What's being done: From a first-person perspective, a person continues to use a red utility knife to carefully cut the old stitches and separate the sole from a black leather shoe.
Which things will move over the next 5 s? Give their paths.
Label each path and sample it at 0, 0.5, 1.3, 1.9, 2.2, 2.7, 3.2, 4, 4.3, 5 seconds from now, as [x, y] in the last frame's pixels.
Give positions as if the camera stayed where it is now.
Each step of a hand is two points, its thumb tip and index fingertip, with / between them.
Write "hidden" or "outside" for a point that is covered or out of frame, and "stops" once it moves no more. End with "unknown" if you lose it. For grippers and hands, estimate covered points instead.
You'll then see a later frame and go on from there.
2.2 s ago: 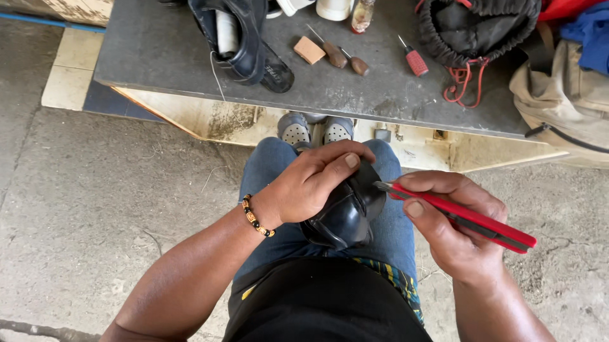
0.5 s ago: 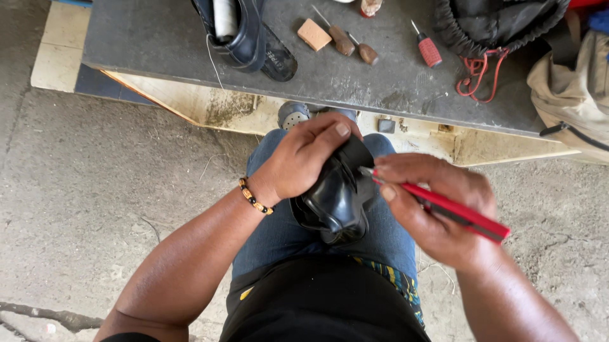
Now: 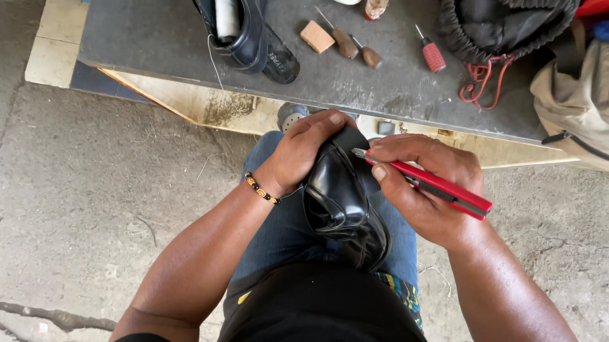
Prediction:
red utility knife: [424, 182] [431, 192] [418, 193] [420, 195] [422, 201] [426, 210] [474, 227] [435, 192] [433, 196] [435, 209]
black leather shoe: [344, 199] [350, 200] [346, 197] [346, 196] [346, 195] [345, 194] [337, 189] [347, 197] stops
left hand: [341, 115]/[357, 135] [349, 119]/[362, 135] [337, 116]/[352, 132] [337, 115]/[352, 132] [336, 115]/[353, 131] [334, 115]/[352, 132] [325, 110]/[342, 128] [343, 118]/[361, 138] stops
right hand: [378, 163]/[377, 157] [387, 173]/[389, 165] [380, 178]/[381, 171] [382, 183]/[380, 174] [385, 189]/[382, 180] [389, 200]/[386, 192] [426, 205]/[425, 203] [391, 181]/[392, 170] [389, 183]/[388, 174] [392, 199]/[389, 189]

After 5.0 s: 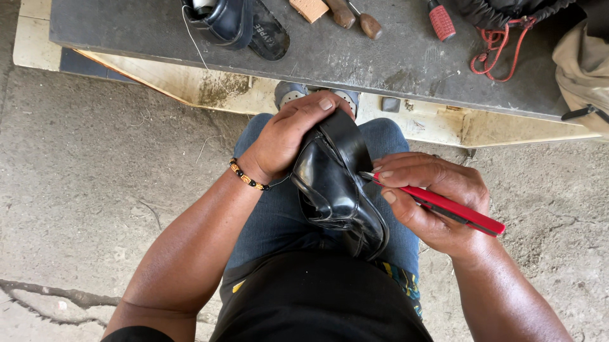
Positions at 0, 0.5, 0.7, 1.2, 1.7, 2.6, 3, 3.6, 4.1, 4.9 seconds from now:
red utility knife: [434, 201] [434, 212] [442, 218] [441, 188] [432, 179] [435, 195] [437, 201] [448, 217] [481, 166] [420, 217]
black leather shoe: [339, 187] [338, 186] [332, 187] [333, 188] [336, 187] [338, 188] [338, 189] [328, 186] [372, 190] [336, 175]
left hand: [330, 101]/[351, 120] [329, 100]/[350, 120] [322, 97]/[346, 121] [325, 99]/[347, 123] [331, 98]/[353, 119] [331, 100]/[352, 122] [331, 102]/[352, 122] [315, 97]/[338, 118] [323, 160]/[339, 152] [332, 213]/[326, 198]
right hand: [386, 190]/[383, 179] [389, 200]/[386, 193] [397, 211]/[389, 201] [395, 180]/[397, 163] [380, 170]/[380, 157] [384, 184]/[383, 176] [387, 193]/[386, 184] [404, 208]/[398, 202] [465, 139]/[460, 126] [398, 198]/[382, 193]

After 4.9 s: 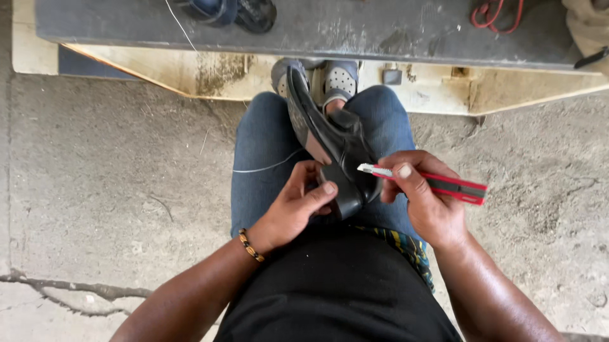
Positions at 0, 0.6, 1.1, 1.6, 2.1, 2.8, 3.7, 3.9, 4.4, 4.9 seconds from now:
red utility knife: [423, 181] [391, 184] [387, 187] [387, 191] [396, 200] [403, 183] [394, 185] [397, 184] [405, 190] [386, 194]
left hand: [333, 186]/[328, 173] [335, 196]/[330, 177] [335, 197]/[331, 179] [335, 200]/[330, 181] [333, 201]/[329, 181] [336, 183]/[325, 180] [327, 181]/[319, 190] [306, 166]/[307, 181] [338, 224]/[324, 173] [342, 225]/[326, 172]
right hand: [399, 164]/[383, 161] [361, 173]/[360, 165] [358, 174]/[357, 167] [354, 182]/[354, 172] [366, 191]/[362, 182] [375, 174]/[372, 163] [367, 178]/[366, 168] [371, 177]/[368, 167] [371, 183]/[370, 171] [356, 182]/[357, 172]

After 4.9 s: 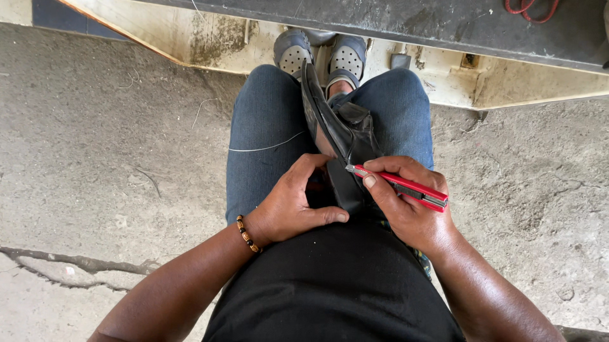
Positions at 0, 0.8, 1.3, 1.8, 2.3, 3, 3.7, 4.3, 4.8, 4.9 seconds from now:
red utility knife: [399, 186] [402, 191] [411, 208] [413, 215] [424, 203] [418, 181] [413, 184] [418, 206] [420, 216] [420, 214]
black leather shoe: [343, 140] [343, 140] [345, 143] [347, 143] [350, 144] [350, 144] [350, 143] [355, 151] stops
left hand: [348, 215]/[333, 158] [352, 215]/[336, 159] [351, 215]/[336, 158] [351, 216]/[336, 159] [356, 207]/[337, 153] [352, 189]/[338, 154] [353, 189]/[338, 155] stops
right hand: [367, 170]/[368, 160] [371, 178]/[369, 169] [379, 195]/[378, 184] [380, 202]/[381, 190] [395, 184]/[391, 177] [386, 166]/[384, 156] [380, 171]/[379, 160] [389, 192]/[388, 178] [390, 202]/[391, 185] [392, 198]/[392, 182]

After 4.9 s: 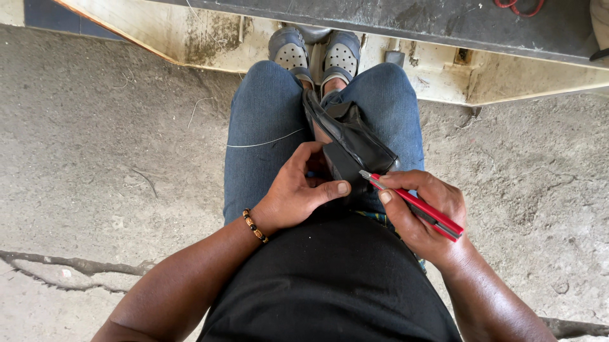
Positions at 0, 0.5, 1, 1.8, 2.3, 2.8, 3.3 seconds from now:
red utility knife: [413, 204] [409, 180] [411, 198] [407, 209] [440, 187] [484, 127] [526, 34]
black leather shoe: [349, 145] [349, 141] [351, 143] [351, 144] [347, 143] [394, 157] [399, 157]
left hand: [349, 186]/[334, 153] [343, 163]/[329, 143] [346, 168]/[330, 143] [344, 170]/[330, 143] [338, 168]/[326, 141] [369, 243]/[367, 175] [375, 190]/[342, 169]
right hand: [386, 189]/[385, 174] [381, 167]/[380, 151] [383, 186]/[386, 172] [384, 194]/[387, 185] [420, 172]/[418, 160] [476, 114]/[458, 89] [509, 16]/outside

